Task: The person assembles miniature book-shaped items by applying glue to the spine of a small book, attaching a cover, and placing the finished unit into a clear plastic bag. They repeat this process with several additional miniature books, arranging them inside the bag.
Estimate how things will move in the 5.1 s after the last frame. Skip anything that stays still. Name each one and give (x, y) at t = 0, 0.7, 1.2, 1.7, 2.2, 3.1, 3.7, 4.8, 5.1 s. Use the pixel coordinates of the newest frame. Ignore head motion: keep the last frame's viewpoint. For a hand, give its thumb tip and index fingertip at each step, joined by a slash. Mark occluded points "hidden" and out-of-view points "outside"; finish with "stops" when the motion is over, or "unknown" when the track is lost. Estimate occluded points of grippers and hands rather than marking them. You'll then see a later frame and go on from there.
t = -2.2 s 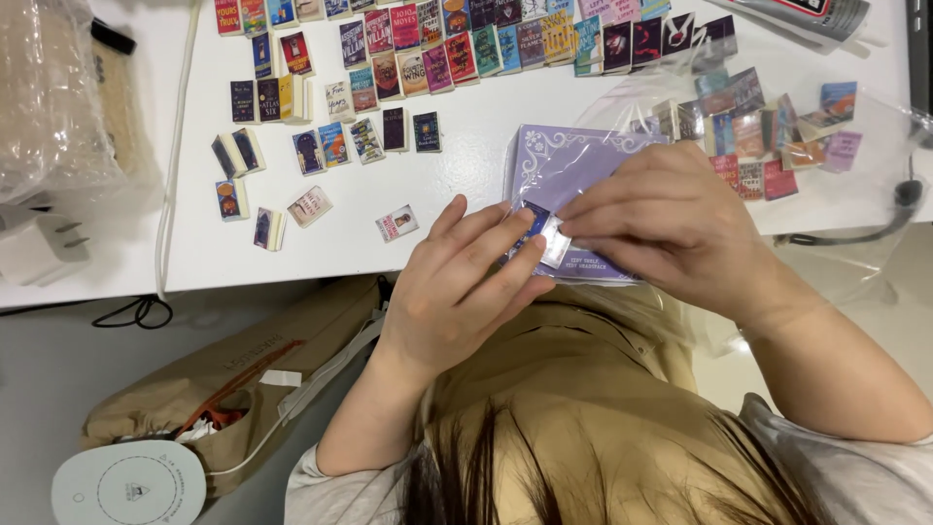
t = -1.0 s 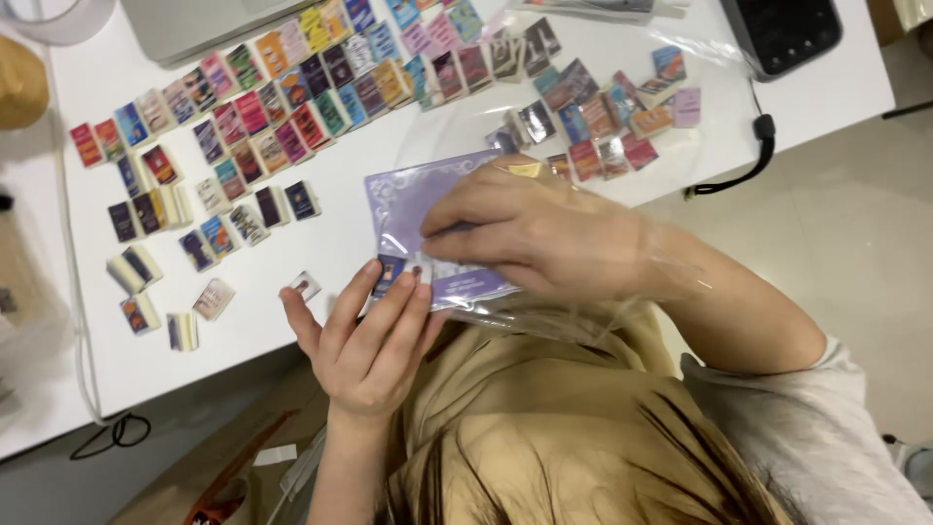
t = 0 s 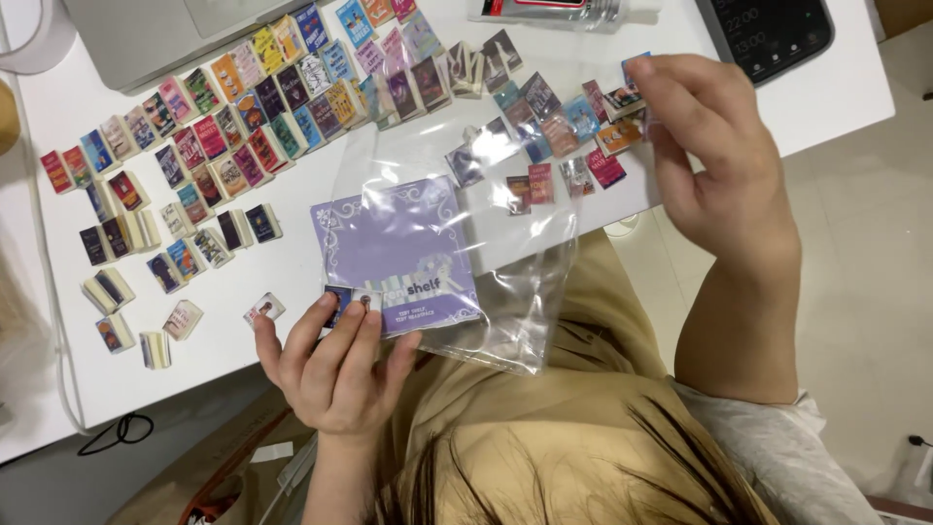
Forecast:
clear plastic bag: (449, 211) (442, 215) (431, 215) (406, 209) (400, 208) (401, 207) (403, 216) (449, 206) (440, 204)
red miniature book with keyhole cover: (518, 194) (518, 194) (518, 194) (518, 194) (518, 194) (518, 194) (518, 194) (596, 207) (591, 217)
dark miniature book with face cover: (622, 101) (622, 101) hidden hidden hidden (646, 112) (650, 98) stops
left hand: (415, 330)/(378, 316) (411, 331)/(385, 304) (370, 338)/(367, 305) (354, 340)/(356, 314) (352, 323)/(352, 309) (363, 317)/(350, 307) (358, 338)/(353, 302) (405, 326)/(379, 292) (404, 322)/(381, 290)
right hand: (670, 112)/(641, 72) (669, 85)/(654, 59) (597, 82)/(562, 51) (537, 127)/(508, 96) (608, 129)/(560, 111) (648, 118)/(652, 95) (549, 201)/(536, 180) (583, 222)/(566, 177) (591, 237)/(570, 204)

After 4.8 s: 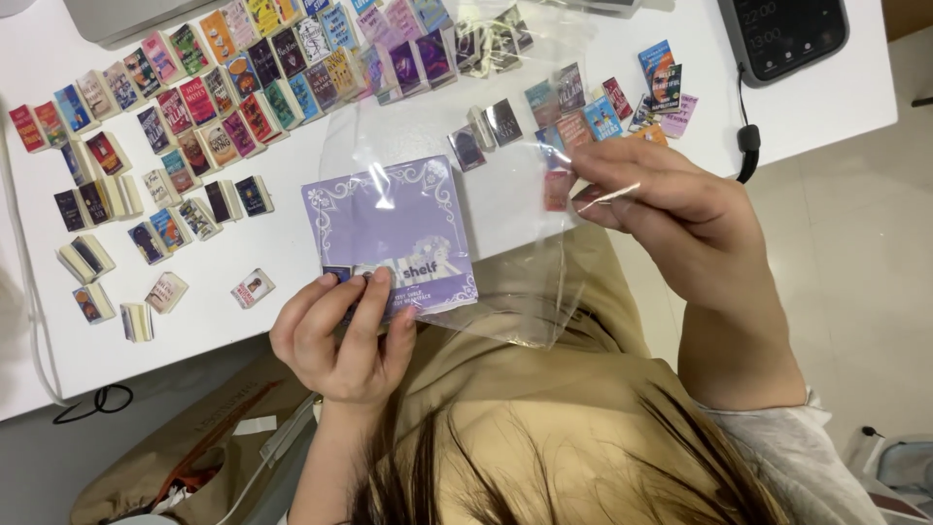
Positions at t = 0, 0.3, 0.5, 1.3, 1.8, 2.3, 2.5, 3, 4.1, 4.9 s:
clear plastic bag: (459, 190) (450, 186) (451, 182) (446, 178) (446, 177) (452, 179) (452, 177) (440, 201) (444, 220) (430, 196)
red miniature book with keyhole cover: (609, 200) (603, 209) (627, 223) (640, 242) (638, 240) (633, 246) (631, 228) hidden hidden hidden
left hand: (407, 309)/(382, 274) (407, 306)/(383, 272) (407, 306)/(383, 272) (406, 307)/(384, 271) (414, 308)/(388, 273) (419, 314)/(395, 273) (421, 314)/(397, 278) (452, 317)/(440, 282) (481, 304)/(507, 247) (494, 288)/(488, 225)
right hand: (594, 213)/(582, 167) (601, 229)/(583, 195) (627, 227)/(645, 222) (667, 265)/(630, 212) (677, 242)/(636, 219) (653, 272)/(646, 229) (621, 248)/(647, 214) (555, 269)/(521, 203) (556, 261)/(510, 215) (503, 262)/(490, 260)

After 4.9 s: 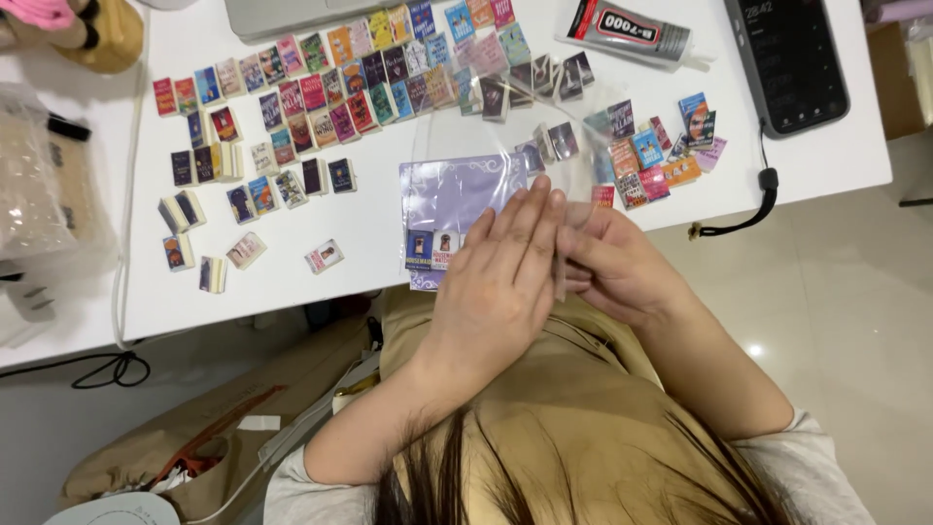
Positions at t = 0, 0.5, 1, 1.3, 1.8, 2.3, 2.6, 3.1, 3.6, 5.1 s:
clear plastic bag: (507, 175) (493, 165) (502, 162) (505, 162) (508, 166) (493, 170) (493, 158) (482, 163) (469, 153) (513, 155)
red miniature book with keyhole cover: hidden hidden hidden (625, 189) (597, 158) hidden hidden hidden hidden (457, 223)
blue miniature book with keyhole cover: (420, 248) (412, 253) (406, 250) (403, 251) (398, 256) (390, 255) (384, 255) (375, 253) (380, 259) hidden
white miniature book with keyhole cover: (446, 249) (438, 251) (431, 248) (430, 249) hidden hidden hidden (401, 255) (406, 260) (432, 230)
left hand: (550, 261)/(558, 198) (536, 258)/(537, 184) (529, 244)/(526, 177) (540, 246)/(537, 179) (570, 282)/(535, 182) (548, 299)/(514, 166) (550, 292)/(525, 157) (573, 260)/(587, 178) (589, 280)/(634, 240) (458, 262)/(428, 194)
right hand: (562, 237)/(547, 241) (595, 214)/(601, 225) (639, 183)/(640, 200) (635, 125)/(589, 184) (582, 106)/(593, 161) (613, 87)/(595, 140) (613, 153)/(571, 131) (565, 223)/(549, 192) (547, 241)/(521, 209) (472, 227)/(469, 198)

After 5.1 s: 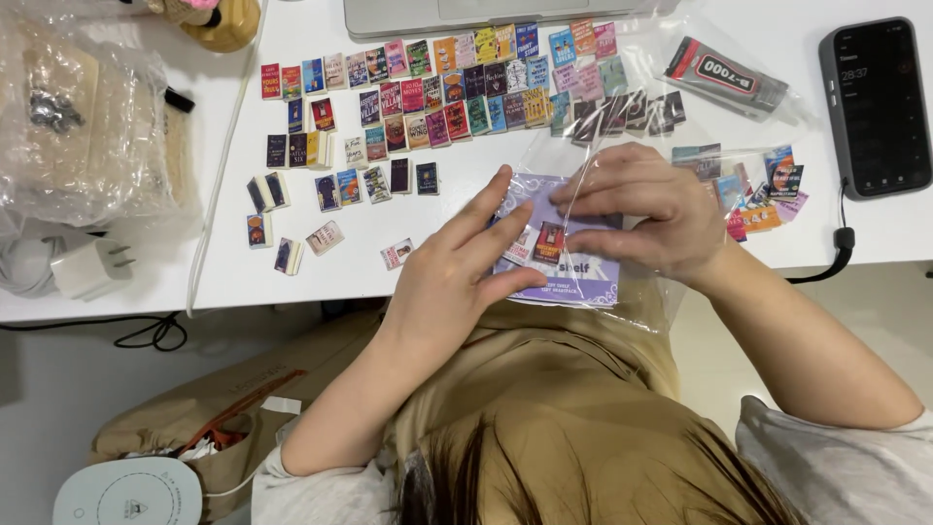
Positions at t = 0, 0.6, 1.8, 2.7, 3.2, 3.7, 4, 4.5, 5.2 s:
clear plastic bag: (620, 182) (617, 189) (621, 189) (616, 195) (586, 164) (591, 165) (593, 167) (591, 172) (589, 177)
red miniature book with keyhole cover: (550, 241) (549, 262) (547, 265) (539, 269) stops
blue miniature book with keyhole cover: hidden (506, 235) (505, 234) (493, 246) (485, 251) stops
maroon miniature book: hidden hidden hidden (787, 166) (780, 161) (775, 157) (764, 152) (750, 156) (750, 156)
left hand: (541, 278)/(527, 209) (522, 279)/(522, 260) (540, 293)/(545, 265) (548, 299)/(550, 271) (556, 297)/(544, 264) (556, 298)/(545, 267) stops
right hand: (564, 246)/(566, 218) (580, 264)/(560, 246) (552, 270)/(578, 260) (651, 265)/(606, 257) (763, 181)/(734, 157) (752, 164)/(751, 119) (746, 147)/(772, 144) (716, 160)/(728, 132) (750, 164)/(733, 136)

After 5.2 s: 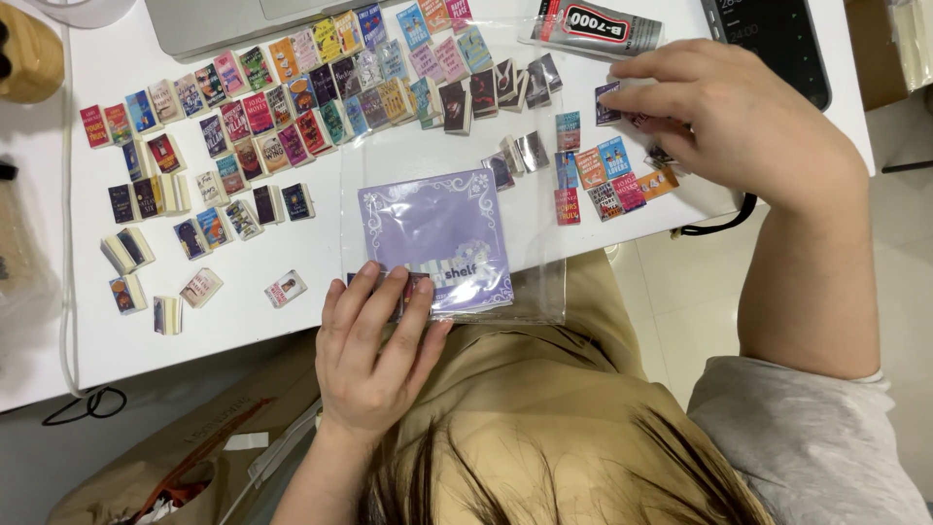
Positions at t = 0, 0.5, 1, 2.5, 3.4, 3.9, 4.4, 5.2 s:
right hand: (630, 126)/(608, 98) (628, 128)/(610, 105) (521, 192)/(494, 146) (621, 228)/(608, 175) (674, 211)/(681, 164) (689, 210)/(707, 158) (665, 190)/(702, 193) (698, 174)/(710, 155)

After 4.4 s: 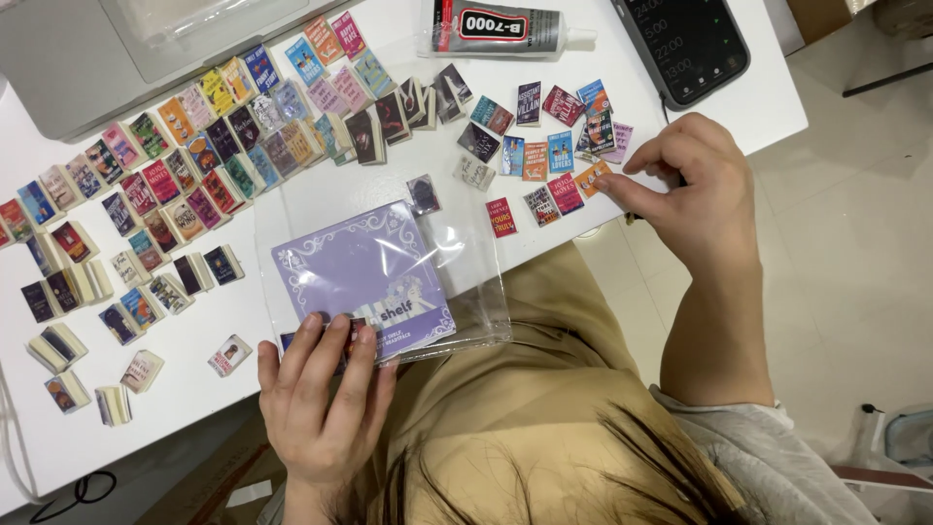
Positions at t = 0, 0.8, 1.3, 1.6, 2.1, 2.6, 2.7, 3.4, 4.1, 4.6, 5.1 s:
clear plastic bag: (376, 211) (376, 213) (378, 212) (378, 211) (377, 210) (374, 215) (376, 211) (346, 224) (363, 224) (356, 223) (352, 228)
purple square card: (363, 287) (365, 286) (367, 285) (367, 285) (365, 284) (363, 287) (361, 286) (331, 280) (325, 286) stops
dark miniature book with face cover: (599, 131) (599, 131) (599, 131) (599, 131) (612, 152) (622, 195) (611, 208) (504, 351) (517, 314) (500, 283) (496, 290)
blue miniature book with keyhole cover: (289, 344) (291, 342) (293, 340) (293, 340) (292, 339) (287, 342) (289, 342) (289, 360) stops
left hand: (391, 358)/(370, 332) (391, 357)/(371, 331) (393, 356)/(372, 330) (394, 356)/(372, 330) (393, 356)/(371, 330) (391, 355)/(370, 333) (390, 354)/(370, 336) (433, 373)/(447, 342) (440, 325)/(444, 286) (445, 321)/(446, 285) (440, 336)/(458, 287)
right hand: (598, 176)/(634, 174) (627, 155)/(633, 135) (639, 153)/(641, 136) (619, 154)/(619, 116) (606, 163)/(625, 123) (609, 210)/(625, 170) (597, 220)/(598, 192) (513, 371)/(453, 296) (534, 334)/(490, 277) (514, 255)/(487, 275) (492, 268)/(484, 275)

